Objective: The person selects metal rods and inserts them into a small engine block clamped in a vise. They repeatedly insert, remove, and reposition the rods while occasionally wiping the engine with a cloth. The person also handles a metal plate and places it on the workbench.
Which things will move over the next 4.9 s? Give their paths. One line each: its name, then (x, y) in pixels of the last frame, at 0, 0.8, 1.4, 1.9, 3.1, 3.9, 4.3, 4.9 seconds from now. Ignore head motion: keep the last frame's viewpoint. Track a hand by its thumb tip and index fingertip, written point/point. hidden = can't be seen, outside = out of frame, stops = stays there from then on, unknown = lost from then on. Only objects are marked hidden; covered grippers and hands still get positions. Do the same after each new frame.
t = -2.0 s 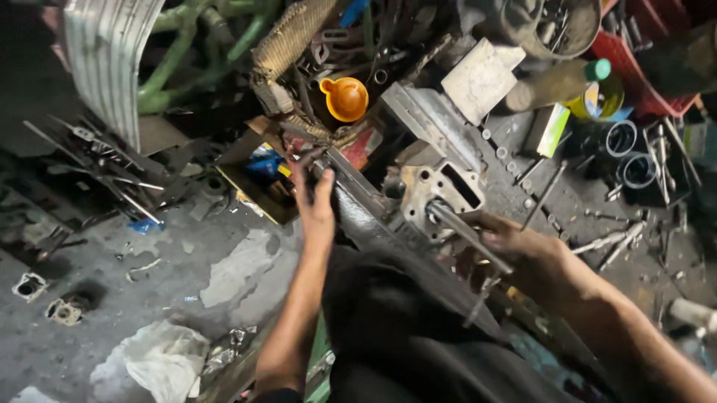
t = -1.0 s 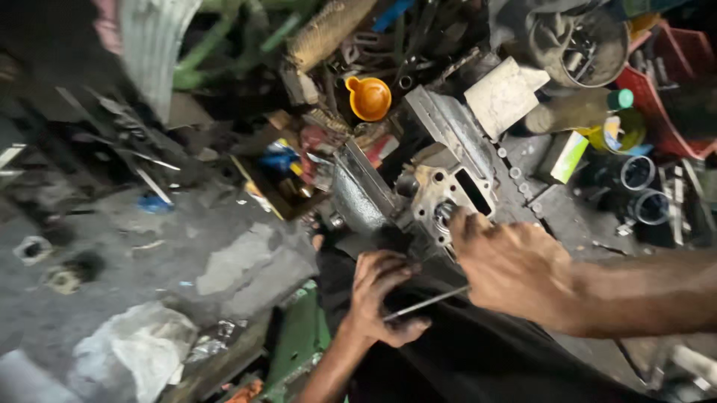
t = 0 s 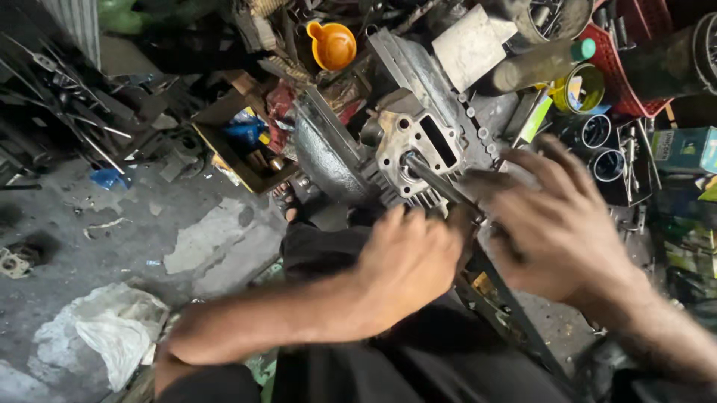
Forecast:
metal T-handle rod tool: (448, 193) (479, 230) (439, 213) (459, 243) (459, 280) (445, 240) (475, 318) (472, 227)
left hand: (462, 248)/(448, 238) (595, 209)/(598, 176) (393, 265)/(386, 263) (509, 229)/(543, 171) (471, 254)/(508, 188) (400, 294)/(393, 275) (487, 356)/(507, 249) (490, 210)/(430, 232)
right hand: (501, 227)/(471, 184) (497, 237)/(468, 221) (441, 228)/(436, 172) (483, 246)/(470, 235) (451, 297)/(452, 264) (442, 229)/(437, 177) (483, 294)/(475, 261) (559, 190)/(622, 138)

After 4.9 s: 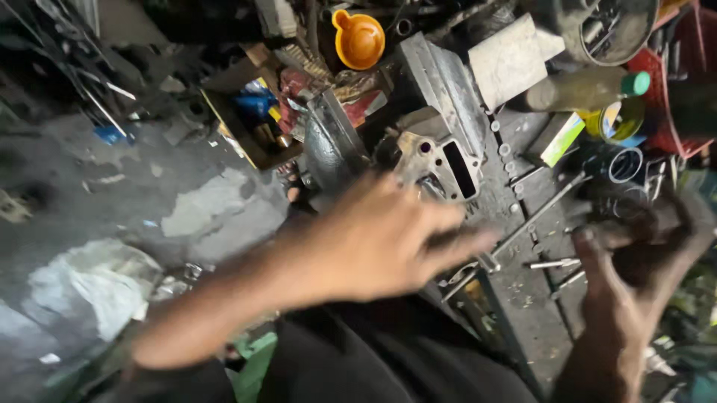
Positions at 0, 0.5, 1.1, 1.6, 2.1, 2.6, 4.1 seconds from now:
metal T-handle rod tool: (476, 249) (451, 260) (468, 282) (484, 256) (482, 209) (637, 201) (447, 235)
left hand: (499, 234)/(428, 246) (443, 305)/(442, 279) (423, 380)/(443, 297) (531, 283)/(517, 260) (286, 118)/(278, 111) (305, 189)/(302, 183) (424, 295)/(419, 284)
right hand: (580, 221)/(663, 174) (469, 246)/(457, 187) (470, 300)/(478, 230) (500, 243)/(454, 226) (573, 330)/(537, 243) (590, 226)/(594, 196) (466, 209)/(461, 170)

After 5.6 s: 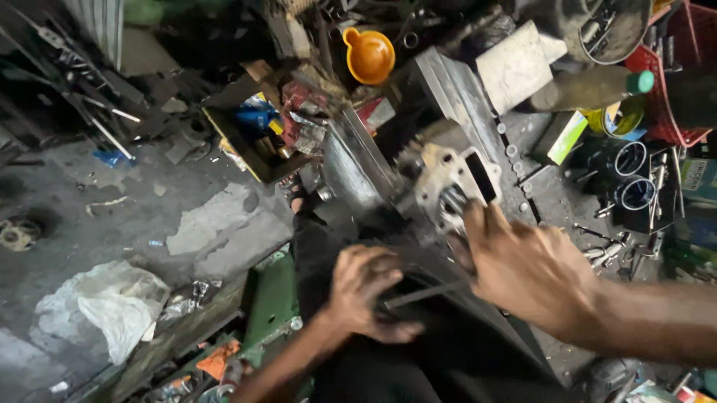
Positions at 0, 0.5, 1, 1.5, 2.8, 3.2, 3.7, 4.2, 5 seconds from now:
metal T-handle rod tool: (465, 266) (516, 238) (592, 251) (500, 159) (496, 106) stops
grey-beige cloth rag: (557, 16) (557, 16) (557, 16) (557, 16) (557, 16) (557, 16) outside outside outside
left hand: (434, 317)/(411, 256) (599, 290)/(585, 248) (474, 83)/(479, 43) (320, 210)/(312, 203) (388, 166)/(372, 146) (376, 159)/(367, 153) (365, 209)/(361, 202) (373, 199)/(371, 199) (303, 132)/(300, 128)
right hand: (474, 253)/(486, 221) (518, 292)/(500, 279) (598, 266)/(581, 262) (499, 184)/(508, 181) (669, 233)/(686, 226) outside outside unknown

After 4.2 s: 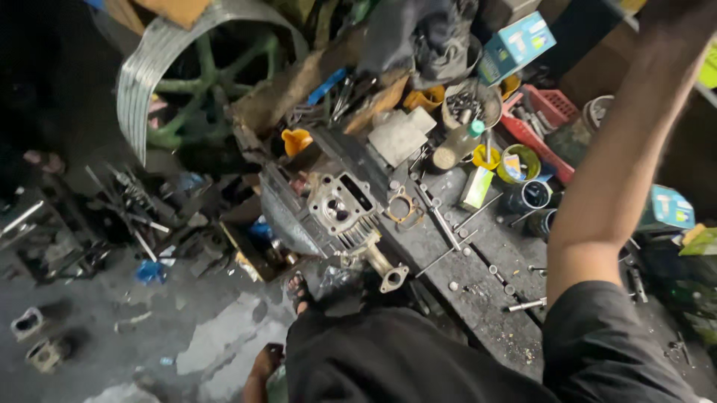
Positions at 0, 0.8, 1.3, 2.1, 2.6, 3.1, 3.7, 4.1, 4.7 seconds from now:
grey-beige cloth rag: (426, 112) (506, 181) (352, 287) (323, 333) (343, 229) (346, 226) (347, 219) (336, 206) (559, 280)
left hand: (296, 325)/(297, 327) (223, 256)/(224, 253) (256, 271)/(256, 274) (297, 362)/(307, 318) (365, 332)/(374, 319) (333, 312)/(344, 306) (340, 314)/(350, 309) (340, 320)/(344, 318) (351, 319)/(351, 311)

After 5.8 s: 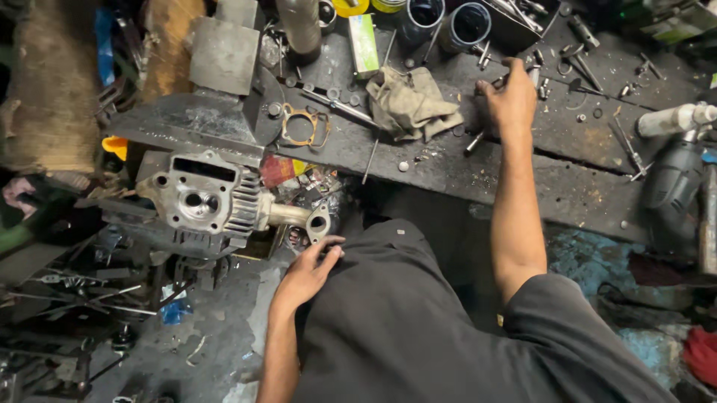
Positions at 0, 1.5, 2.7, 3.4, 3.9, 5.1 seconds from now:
small metal engine valve: hidden (234, 327) (191, 234) (190, 231) (184, 238) (166, 235)
left hand: (336, 250)/(339, 240) (236, 329)/(227, 331) (209, 313)/(222, 306) (158, 352)/(176, 342) (128, 172)/(133, 180) (170, 140)/(179, 136)
right hand: (482, 84)/(509, 67) (251, 337)/(222, 331) (218, 234)/(203, 233) (238, 232)/(195, 231) (211, 208)/(180, 221) (228, 234)/(166, 221)

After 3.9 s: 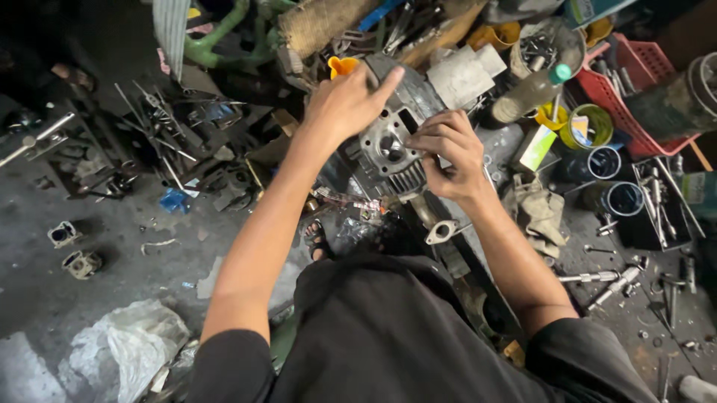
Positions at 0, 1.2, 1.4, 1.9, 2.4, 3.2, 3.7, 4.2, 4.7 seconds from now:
small metal engine valve: (395, 153) (389, 140) (400, 137) (401, 139) (402, 141) (403, 146) (401, 143) (399, 140) (397, 137)
left hand: (397, 81)/(369, 84) (414, 84)/(402, 85) (415, 80)/(404, 79) (416, 80)/(404, 81) (415, 80)/(397, 84) (417, 81)/(393, 81) (417, 79)/(394, 78) (413, 75)/(396, 77) (408, 73)/(400, 78)
right hand: (428, 153)/(416, 142) (414, 178)/(395, 132) (433, 182)/(416, 140) (432, 177)/(416, 134) (405, 152)/(390, 113) (433, 150)/(428, 122) (408, 162)/(393, 122) (404, 165)/(392, 127) (447, 146)/(442, 129)

